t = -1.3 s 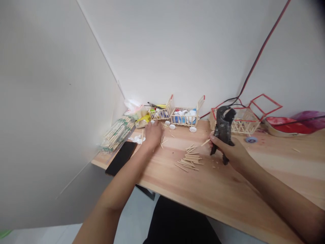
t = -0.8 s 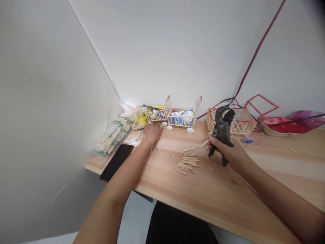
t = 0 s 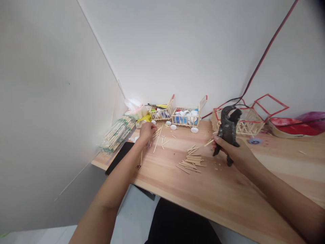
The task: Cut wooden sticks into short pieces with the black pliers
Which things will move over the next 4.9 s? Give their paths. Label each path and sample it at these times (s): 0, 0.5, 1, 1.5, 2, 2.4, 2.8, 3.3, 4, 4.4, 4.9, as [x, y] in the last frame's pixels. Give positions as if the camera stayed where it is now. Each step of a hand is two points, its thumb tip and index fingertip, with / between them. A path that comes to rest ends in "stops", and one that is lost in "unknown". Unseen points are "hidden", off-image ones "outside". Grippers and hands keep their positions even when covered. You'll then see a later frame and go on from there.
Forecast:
black pliers: [228, 131] [226, 131] [222, 132] [221, 132] [222, 130] [221, 131] [224, 129] [221, 131] [228, 130] stops
short wooden stick: [209, 142] [207, 143] [207, 147] [206, 146] [207, 147] [209, 148] [195, 140] [194, 145] [209, 143] stops
short wooden stick: hidden hidden [202, 145] [207, 145] [206, 147] [209, 147] [193, 142] [193, 147] hidden hidden hidden
left hand: [154, 130]/[155, 131] [155, 130]/[157, 130] [206, 149]/[201, 149] [216, 150]/[209, 149] [212, 149]/[210, 149] [218, 149]/[211, 150] [193, 144]/[194, 145] [194, 146]/[193, 148] [188, 145]/[191, 148] [171, 136]/[175, 136] [148, 132]/[150, 131]

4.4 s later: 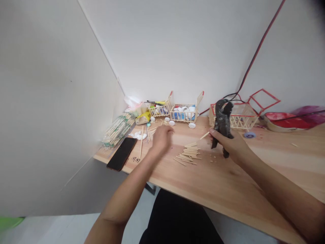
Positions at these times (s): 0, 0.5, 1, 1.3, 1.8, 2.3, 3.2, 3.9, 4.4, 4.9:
black pliers: [222, 124] [222, 125] [220, 124] [216, 126] [211, 126] [212, 126] [212, 126] [214, 126] [222, 123] [222, 125]
short wooden stick: [205, 136] [205, 135] [204, 136] [202, 139] [200, 143] [200, 141] [201, 142] [201, 140] [207, 135] [207, 136]
short wooden stick: hidden hidden hidden [171, 128] [199, 142] [199, 140] [200, 142] [199, 137] hidden hidden
left hand: [169, 131]/[173, 131] [147, 128]/[150, 127] [150, 129]/[152, 129] [172, 131]/[172, 132] [204, 143]/[198, 145] [207, 143]/[202, 145] [210, 145]/[205, 145] [198, 140]/[199, 142] [189, 143]/[191, 145] unknown
right hand: [208, 129]/[213, 138] [208, 130]/[212, 138] [207, 130]/[212, 138] [204, 132]/[208, 139] [202, 137]/[207, 142] [203, 135]/[204, 140] [203, 136]/[203, 139] [203, 134]/[209, 141] [209, 129]/[212, 136] [208, 129]/[211, 136]

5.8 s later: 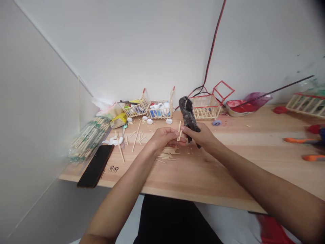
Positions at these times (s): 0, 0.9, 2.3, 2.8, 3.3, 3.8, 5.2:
black pliers: [189, 118] [194, 116] [187, 119] [190, 128] [186, 130] [185, 129] [178, 133]
short wooden stick: [180, 135] [185, 131] [180, 130] [167, 124] [170, 128] [169, 127] [166, 133]
thin wooden stick: [179, 129] [184, 128] [180, 127] [168, 120] [171, 125] [170, 125] [167, 132]
left hand: [184, 133]/[180, 136] [185, 137]/[181, 133] [183, 133]/[181, 137] [171, 128]/[171, 130] [173, 130]/[171, 133] [171, 131]/[171, 134] [168, 136]/[167, 137]
right hand: [180, 127]/[186, 133] [182, 123]/[186, 128] [179, 126]/[187, 132] [187, 129]/[192, 141] [183, 133]/[186, 143] [183, 131]/[186, 142] [176, 134]/[190, 144]

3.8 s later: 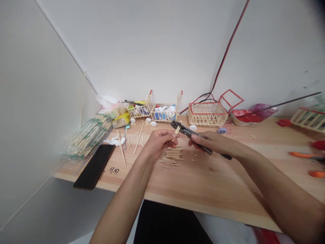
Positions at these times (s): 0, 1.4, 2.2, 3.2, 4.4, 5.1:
black pliers: [192, 135] [184, 137] [180, 135] [176, 134] [200, 123] [203, 124]
short wooden stick: [177, 131] [171, 137] [167, 135] [165, 134] [171, 140] [189, 133]
thin wooden stick: [178, 129] [172, 135] [168, 133] [166, 133] [173, 140] hidden
left hand: [179, 135]/[177, 138] [173, 141]/[172, 141] [170, 137]/[167, 138] [168, 138]/[166, 139] [171, 142]/[171, 144] [188, 133]/[187, 141]
right hand: [190, 137]/[192, 148] [181, 139]/[195, 150] [176, 136]/[188, 147] [174, 134]/[187, 145] [202, 121]/[197, 137] [190, 133]/[190, 137]

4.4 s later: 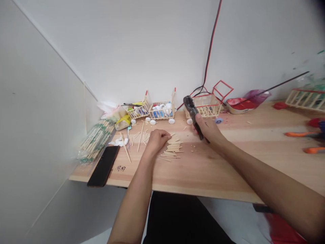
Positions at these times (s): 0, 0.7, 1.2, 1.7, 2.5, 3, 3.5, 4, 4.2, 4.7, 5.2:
black pliers: [194, 116] [197, 117] [199, 116] [200, 115] stops
short wooden stick: [171, 136] [185, 127] [189, 128] [190, 127] [191, 125] stops
long wooden stick: [141, 136] [141, 136] [141, 136] [141, 136] [141, 136] [141, 136] [141, 136] [141, 136] [141, 136] [139, 143] [139, 148]
left hand: [171, 137]/[171, 139] [184, 127]/[185, 134] [131, 131]/[134, 132] [126, 130]/[129, 127] [117, 122]/[118, 122] [110, 136]/[111, 134] [130, 130]/[135, 128] [131, 129]/[135, 126] [138, 128]/[144, 123] [143, 127]/[147, 125] [140, 128]/[142, 125]
right hand: [196, 114]/[194, 130] [185, 126]/[187, 130] [186, 122]/[190, 129] [187, 121]/[192, 129] stops

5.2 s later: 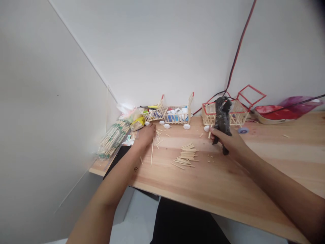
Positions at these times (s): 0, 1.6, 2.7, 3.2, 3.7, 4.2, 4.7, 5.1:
short wooden stick: hidden hidden hidden hidden hidden [148, 133] [205, 131] [205, 133]
long wooden stick: [152, 150] [153, 151] [154, 145] [159, 147] stops
long wooden stick: [141, 160] [141, 160] [141, 160] [141, 160] [135, 137] [137, 141] [139, 147] [139, 147]
left hand: [153, 130]/[155, 128] [157, 129]/[162, 127] [152, 155]/[150, 159] [152, 162]/[152, 164] [146, 145]/[148, 146] [147, 137]/[149, 138] [205, 135]/[206, 137] [208, 136]/[205, 138]

